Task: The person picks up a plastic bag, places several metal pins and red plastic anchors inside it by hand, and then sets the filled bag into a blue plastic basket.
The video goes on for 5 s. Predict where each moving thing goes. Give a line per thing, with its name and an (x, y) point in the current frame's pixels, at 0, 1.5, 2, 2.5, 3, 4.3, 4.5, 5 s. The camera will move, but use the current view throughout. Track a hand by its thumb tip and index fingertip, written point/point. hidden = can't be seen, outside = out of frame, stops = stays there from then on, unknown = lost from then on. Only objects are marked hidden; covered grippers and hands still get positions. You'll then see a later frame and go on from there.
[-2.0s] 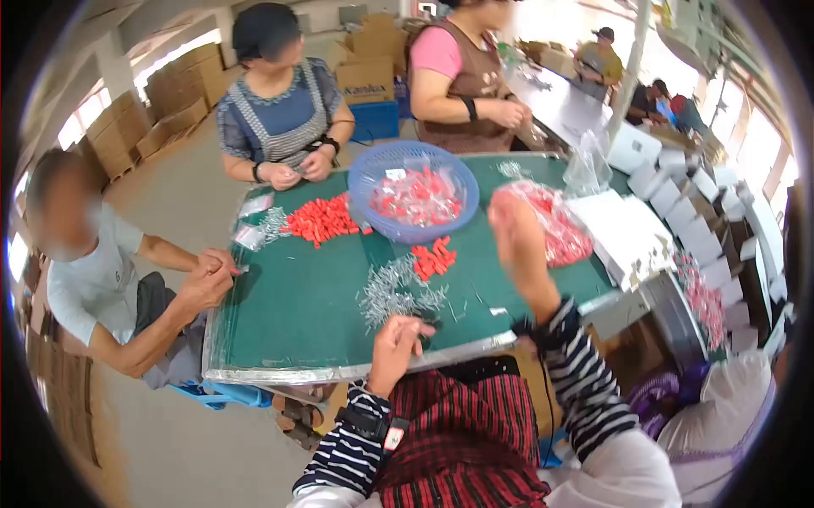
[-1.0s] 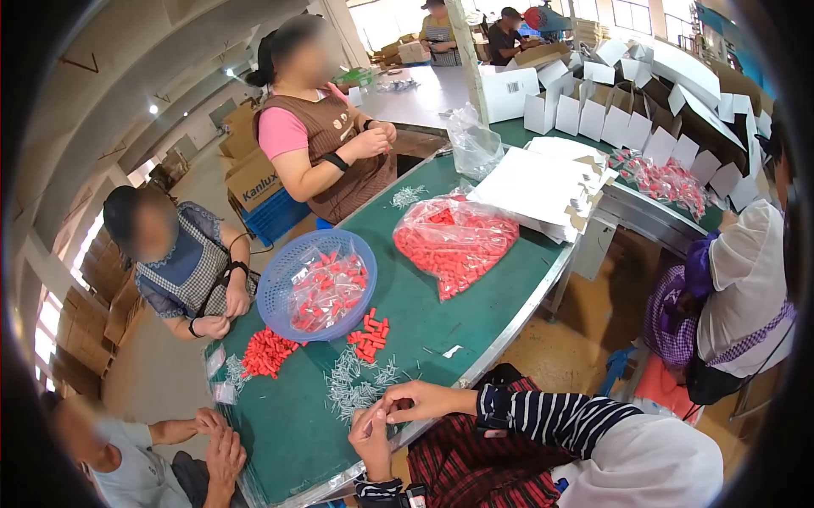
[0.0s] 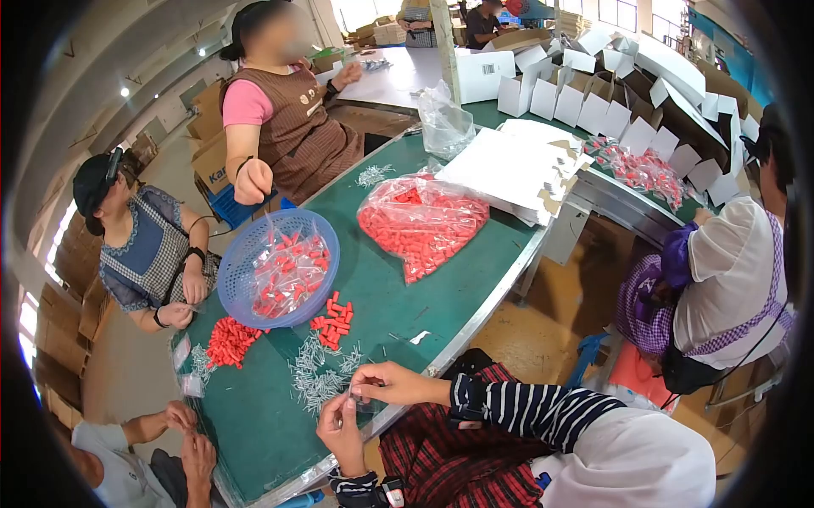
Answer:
left hand: (347, 401)/(346, 396) (356, 398)/(352, 396) (355, 398)/(354, 398) (346, 399)/(345, 405) (342, 405)/(339, 404) (377, 401)/(358, 383) (375, 400)/(356, 384) (369, 396)/(350, 387)
right hand: (355, 392)/(354, 392) (359, 386)/(361, 383) (360, 390)/(360, 386) (366, 393)/(359, 389) (366, 401)/(354, 396) (374, 397)/(361, 404) (375, 391)/(356, 400) (353, 361)/(350, 361)

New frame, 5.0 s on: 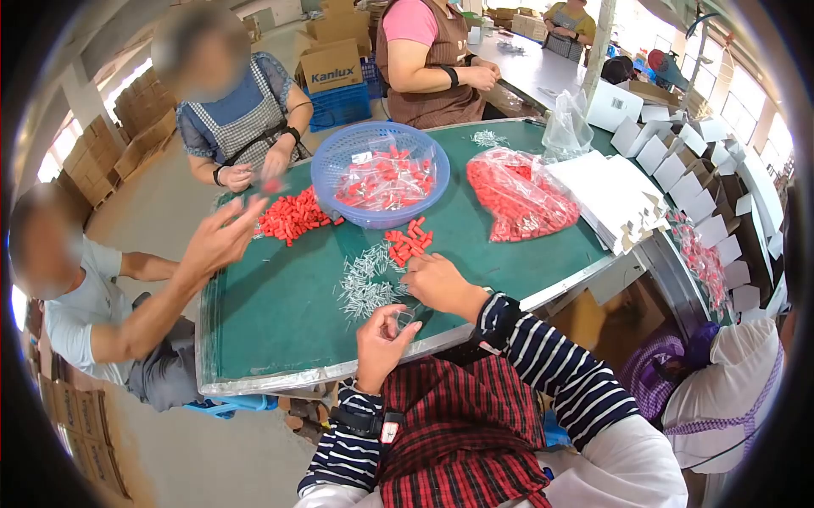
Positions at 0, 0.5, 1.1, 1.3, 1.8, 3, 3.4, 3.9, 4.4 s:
bunch of metal pins: hidden hidden (430, 296) (430, 295) (428, 293) (404, 320) (403, 322) hidden hidden
right hand: (413, 287)/(409, 286) (421, 296)/(419, 286) (431, 300)/(434, 291) (433, 301)/(434, 293) (427, 298)/(427, 293) (414, 324)/(405, 315) (413, 326)/(404, 312) (426, 301)/(417, 284) (412, 258)/(409, 245)

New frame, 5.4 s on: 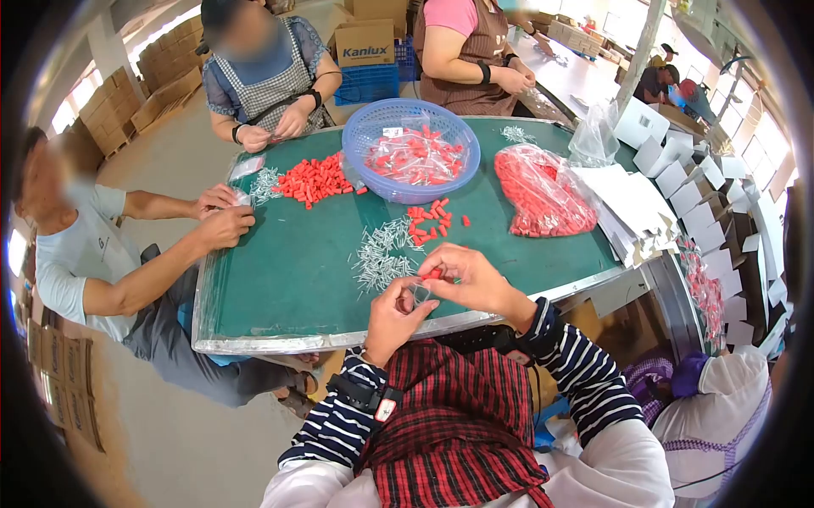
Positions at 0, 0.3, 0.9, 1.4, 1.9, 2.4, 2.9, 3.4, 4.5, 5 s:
small clear plastic bag: (417, 296) (416, 299) (407, 299) (426, 298) (429, 304) (424, 307) (429, 305) (416, 191) hidden hidden
small clear plastic bag: hidden hidden hidden hidden hidden hidden hidden (393, 282) (417, 293) (419, 295)
bunch of red plastic anchors: (432, 273) (420, 296) (411, 300) (431, 301) (440, 307) (440, 309) (440, 312) (418, 196) hidden hidden
left hand: (435, 303)/(420, 280) (433, 301)/(417, 284) (427, 299)/(408, 286) (417, 293)/(416, 288) (413, 294)/(411, 296) (416, 299)/(412, 297) (414, 297)/(407, 292) (401, 290)/(401, 278) (410, 279)/(413, 270) (409, 284)/(411, 279)
right hand: (429, 285)/(424, 274) (428, 300)/(417, 281) (422, 305)/(419, 289) (437, 294)/(432, 288) (441, 292)/(443, 291) (434, 302)/(436, 297) (441, 301)/(441, 295) (484, 224)/(472, 209) (428, 282)/(431, 279) (424, 285)/(422, 277)

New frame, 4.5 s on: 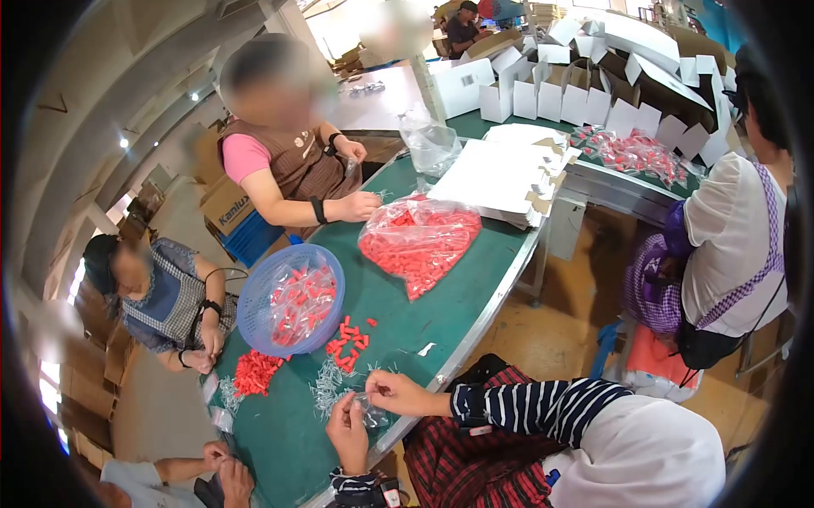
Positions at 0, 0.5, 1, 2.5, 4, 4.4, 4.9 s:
left hand: (356, 405)/(354, 396) (360, 407)/(359, 402) (362, 406)/(362, 402) (361, 408)/(357, 409) (380, 415)/(360, 395) (385, 417)/(362, 396) (375, 413)/(355, 399)
right hand: (369, 398)/(370, 394) (368, 402)/(364, 396) (369, 401)/(365, 394) (372, 409)/(370, 405) (378, 411)/(370, 411) (378, 409)/(374, 412) (380, 379)/(371, 374)

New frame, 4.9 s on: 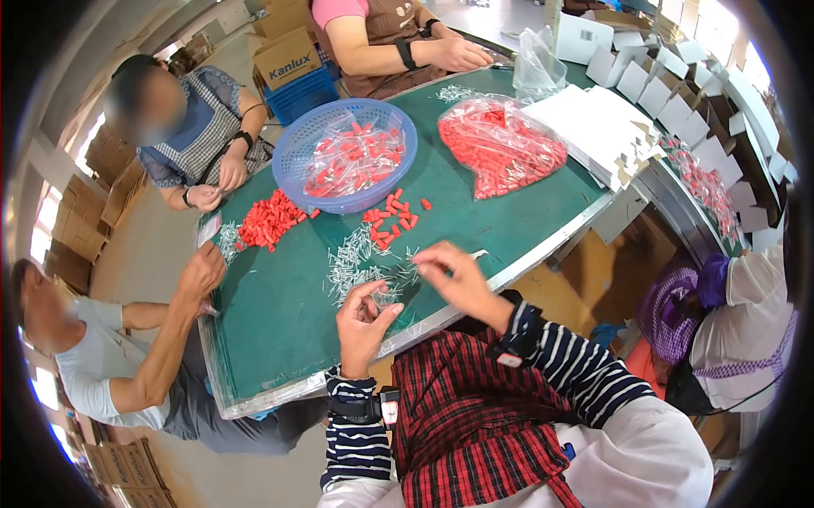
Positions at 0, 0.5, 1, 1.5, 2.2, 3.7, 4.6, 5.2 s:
small clear plastic bag: (385, 301) (389, 301) (394, 304) (397, 301) (394, 305) (359, 309) (321, 317) (338, 310)
bunch of metal pins: (410, 268) (410, 268) (407, 266) (381, 302) (377, 314) (344, 327) (311, 333) (329, 325)
bunch of red plastic anchors: hidden hidden hidden hidden (395, 228) (409, 220) (421, 248) hidden
left hand: (400, 308)/(385, 284) (402, 310)/(384, 289) (409, 313)/(392, 290) (414, 313)/(395, 288) (413, 316)/(395, 290) (346, 307)/(351, 287) (285, 313)/(316, 294) (307, 299)/(328, 284)
right hand: (422, 269)/(416, 261) (433, 268)/(427, 261) (431, 270)/(419, 257) (406, 300)/(396, 282) (404, 306)/(398, 296) (422, 230)/(405, 211) (430, 257)/(420, 250) (428, 268)/(417, 267)

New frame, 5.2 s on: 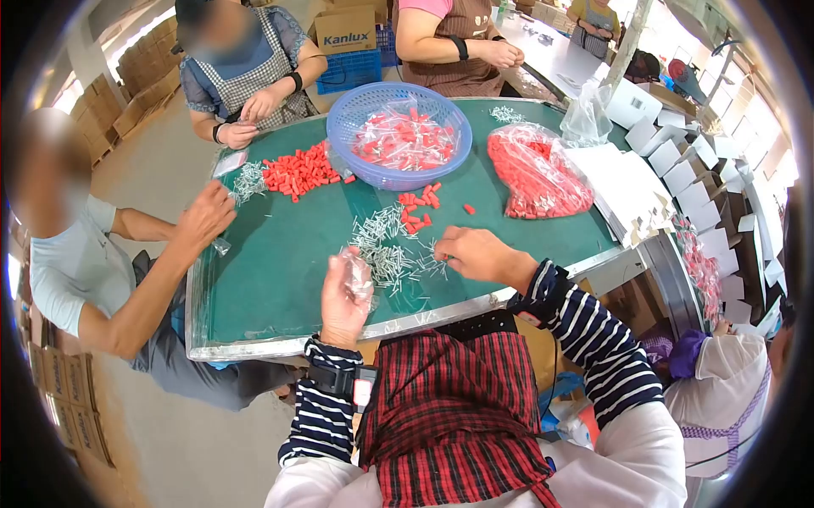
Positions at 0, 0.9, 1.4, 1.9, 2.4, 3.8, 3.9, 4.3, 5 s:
small clear plastic bag: (357, 277) (417, 286) (416, 284) (415, 285) (416, 286) (414, 285) (415, 283) (421, 293) (424, 286)
bunch of red plastic anchors: hidden hidden (448, 251) (453, 257) (454, 254) (416, 287) (415, 286) (420, 297) (425, 290)
left hand: (330, 256)/(354, 249) (429, 299)/(418, 272) (428, 299)/(418, 270) (428, 299)/(418, 270) (430, 300)/(419, 270) (430, 297)/(414, 271) (430, 294)/(408, 275) (416, 283)/(405, 286) (412, 287)/(410, 281)
right hand: (453, 262)/(442, 259) (435, 282)/(427, 272) (452, 257)/(443, 248) (458, 262)/(450, 255) (458, 261)/(450, 254) (434, 291)/(423, 271) (436, 297)/(429, 271) (426, 295)/(424, 286) (433, 284)/(433, 279)

